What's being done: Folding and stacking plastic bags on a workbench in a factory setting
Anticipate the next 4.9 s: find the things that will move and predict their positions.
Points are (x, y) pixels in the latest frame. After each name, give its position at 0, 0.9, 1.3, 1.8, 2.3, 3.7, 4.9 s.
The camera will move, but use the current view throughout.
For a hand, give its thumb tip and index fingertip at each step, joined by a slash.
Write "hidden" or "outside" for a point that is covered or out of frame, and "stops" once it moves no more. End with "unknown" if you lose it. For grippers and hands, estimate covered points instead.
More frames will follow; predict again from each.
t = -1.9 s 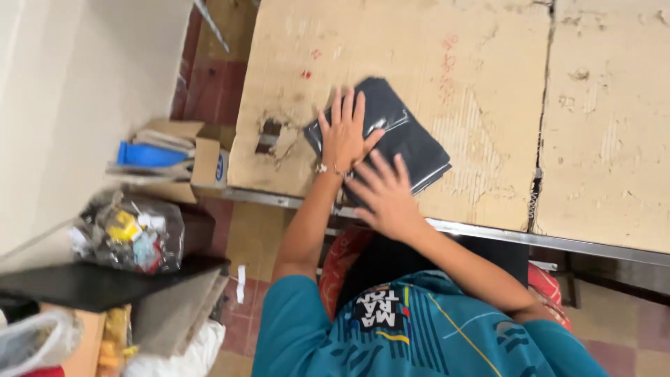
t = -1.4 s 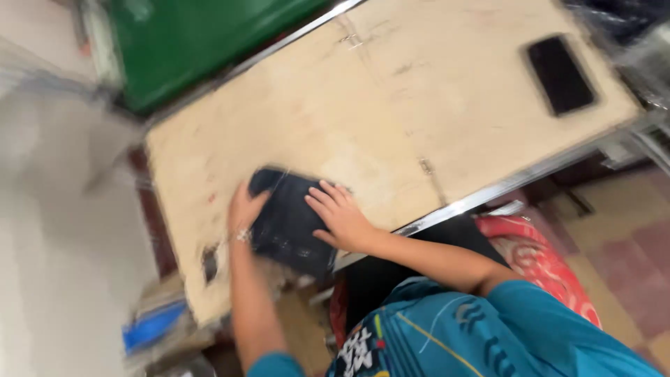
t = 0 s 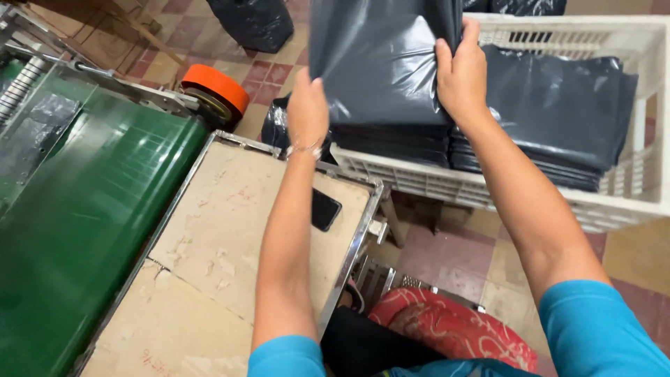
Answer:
folded stack of black plastic bags: (382, 58) (383, 79) (344, 119) hidden hidden hidden hidden
bunch of black plastic bags: hidden hidden hidden hidden hidden (100, 200) (232, 226)
left hand: (315, 82)/(311, 72) (306, 154)/(306, 141) (189, 366)/(186, 359) (191, 365)/(188, 364) (187, 364)/(185, 365) outside outside
right hand: (442, 41)/(456, 25) (434, 82)/(447, 42) (303, 221)/(291, 196) (218, 319)/(212, 313) (227, 313)/(215, 310) (154, 217)/(161, 223) outside

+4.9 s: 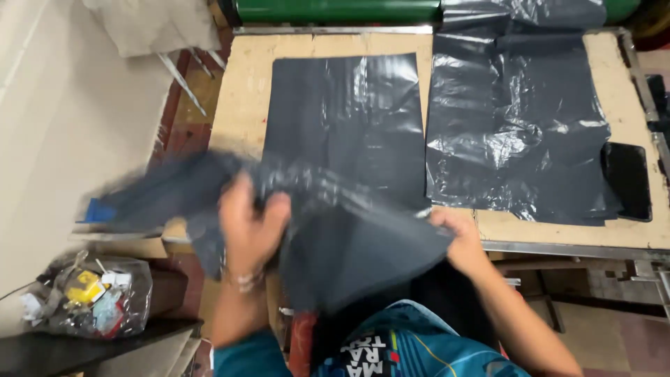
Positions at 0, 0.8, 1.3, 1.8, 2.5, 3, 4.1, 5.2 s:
bunch of black plastic bags: (319, 204) (340, 142) (341, 142) (345, 143) (347, 156) (341, 169) (349, 207) (295, 182)
bunch of black plastic bags: (518, 120) (518, 120) (518, 120) (518, 120) (518, 120) (518, 120) (518, 120) (501, 103)
left hand: (281, 204)/(261, 198) (264, 210)/(260, 210) (264, 214)/(263, 210) (283, 201)/(264, 188) (338, 123)/(341, 120) (237, 132)/(271, 131) (328, 183)/(333, 195) (447, 173)/(455, 163)
right hand: (423, 236)/(425, 226) (411, 205)/(438, 176) (416, 200)/(430, 172) (420, 178)/(436, 151) (385, 84)/(388, 72) (393, 143)/(394, 143) (345, 259)/(336, 251) (568, 121)/(598, 108)

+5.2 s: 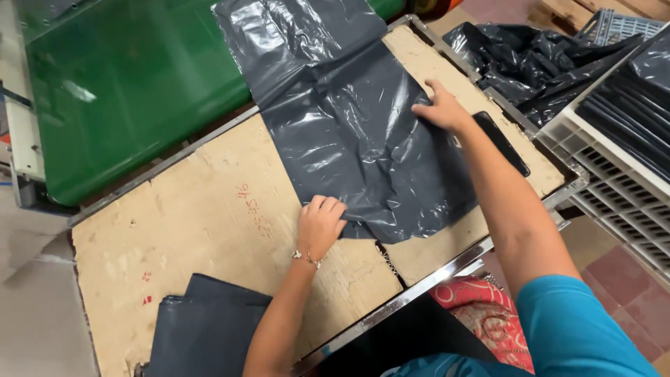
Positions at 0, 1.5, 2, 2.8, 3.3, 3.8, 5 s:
bunch of black plastic bags: (351, 126) (358, 185) (355, 182) (366, 214) (370, 215) (392, 216) (432, 213)
left hand: (345, 220)/(344, 208) (276, 188)/(256, 184) (350, 185)/(333, 168) (266, 200)/(284, 200) (297, 237)/(274, 228) (402, 292)/(392, 284) (383, 208)/(374, 208)
right hand: (410, 112)/(425, 86) (406, 129)/(415, 121) (364, 105)/(389, 81) (438, 203)/(435, 203) (466, 218)/(447, 204) (398, 293)/(383, 265) (462, 235)/(485, 213)

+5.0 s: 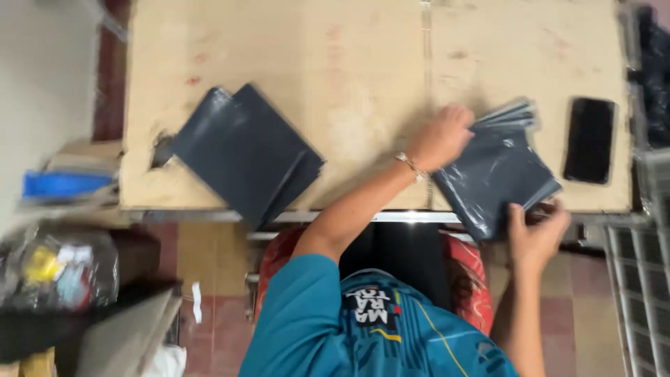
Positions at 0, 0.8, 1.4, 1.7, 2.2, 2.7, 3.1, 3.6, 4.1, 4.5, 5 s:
bunch of black plastic bags: (248, 155) (261, 153) (225, 146) (251, 193) hidden hidden hidden hidden hidden hidden hidden
bunch of black plastic bags: (497, 173) (435, 158) (340, 140) (232, 141) (237, 145) (257, 147) (346, 188) (610, 273) outside outside outside
left hand: (470, 137)/(461, 132) (202, 122)/(195, 124) (237, 153)/(259, 132) (173, 129)/(166, 119) (245, 122)/(212, 93) (248, 112)/(235, 93) (309, 142)/(309, 109) (594, 210)/(607, 175) outside outside outside
right hand: (516, 205)/(554, 199) (476, 161)/(479, 157) (376, 152)/(394, 115) (284, 151)/(291, 136) (230, 221)/(220, 192) (248, 209)/(247, 167) (366, 202)/(383, 165) (578, 305)/(589, 306) outside outside outside

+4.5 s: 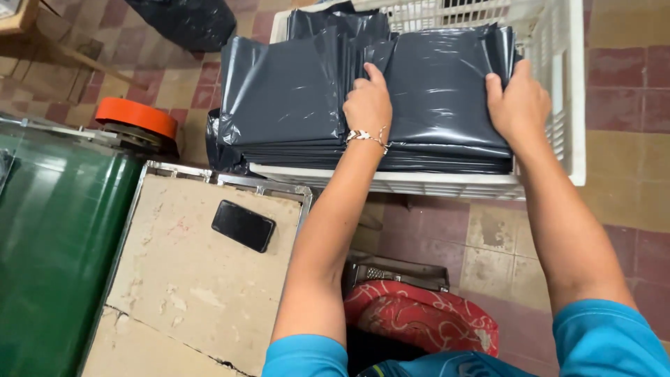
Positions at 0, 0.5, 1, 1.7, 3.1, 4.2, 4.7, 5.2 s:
bunch of black plastic bags: (445, 89) (440, 86) (439, 68) stops
bunch of black plastic bags: hidden hidden hidden hidden hidden (147, 231) (216, 243) (216, 243)
left hand: (369, 91)/(366, 65) (385, 101)/(387, 99) outside/(239, 376) outside outside outside outside outside
right hand: (493, 73)/(515, 79) (479, 77)/(506, 81) (376, 214)/(384, 193) outside (128, 286)/(130, 295) (144, 290)/(155, 294) outside outside

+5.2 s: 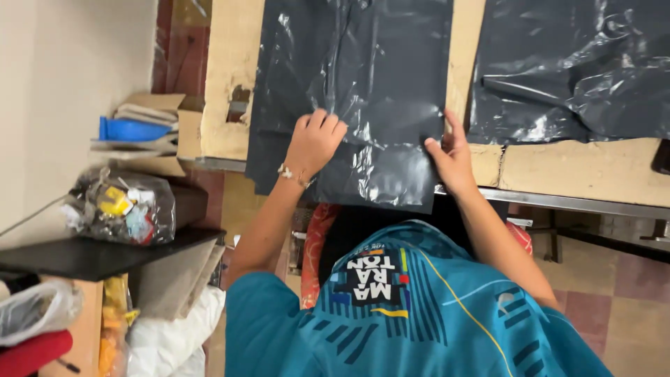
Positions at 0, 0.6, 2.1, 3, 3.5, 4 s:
bunch of black plastic bags: (351, 89) (355, 66) (362, 60) (379, 48) (392, 63) (351, 101)
left hand: (339, 131)/(335, 133) (262, 141)/(256, 139) (275, 64)/(257, 39) (374, 28)/(385, 16) unknown
right hand: (429, 140)/(449, 109) (406, 117)/(401, 90) (448, 18)/(457, 10) outside (460, 48)/(457, 52) (444, 80)/(430, 64)

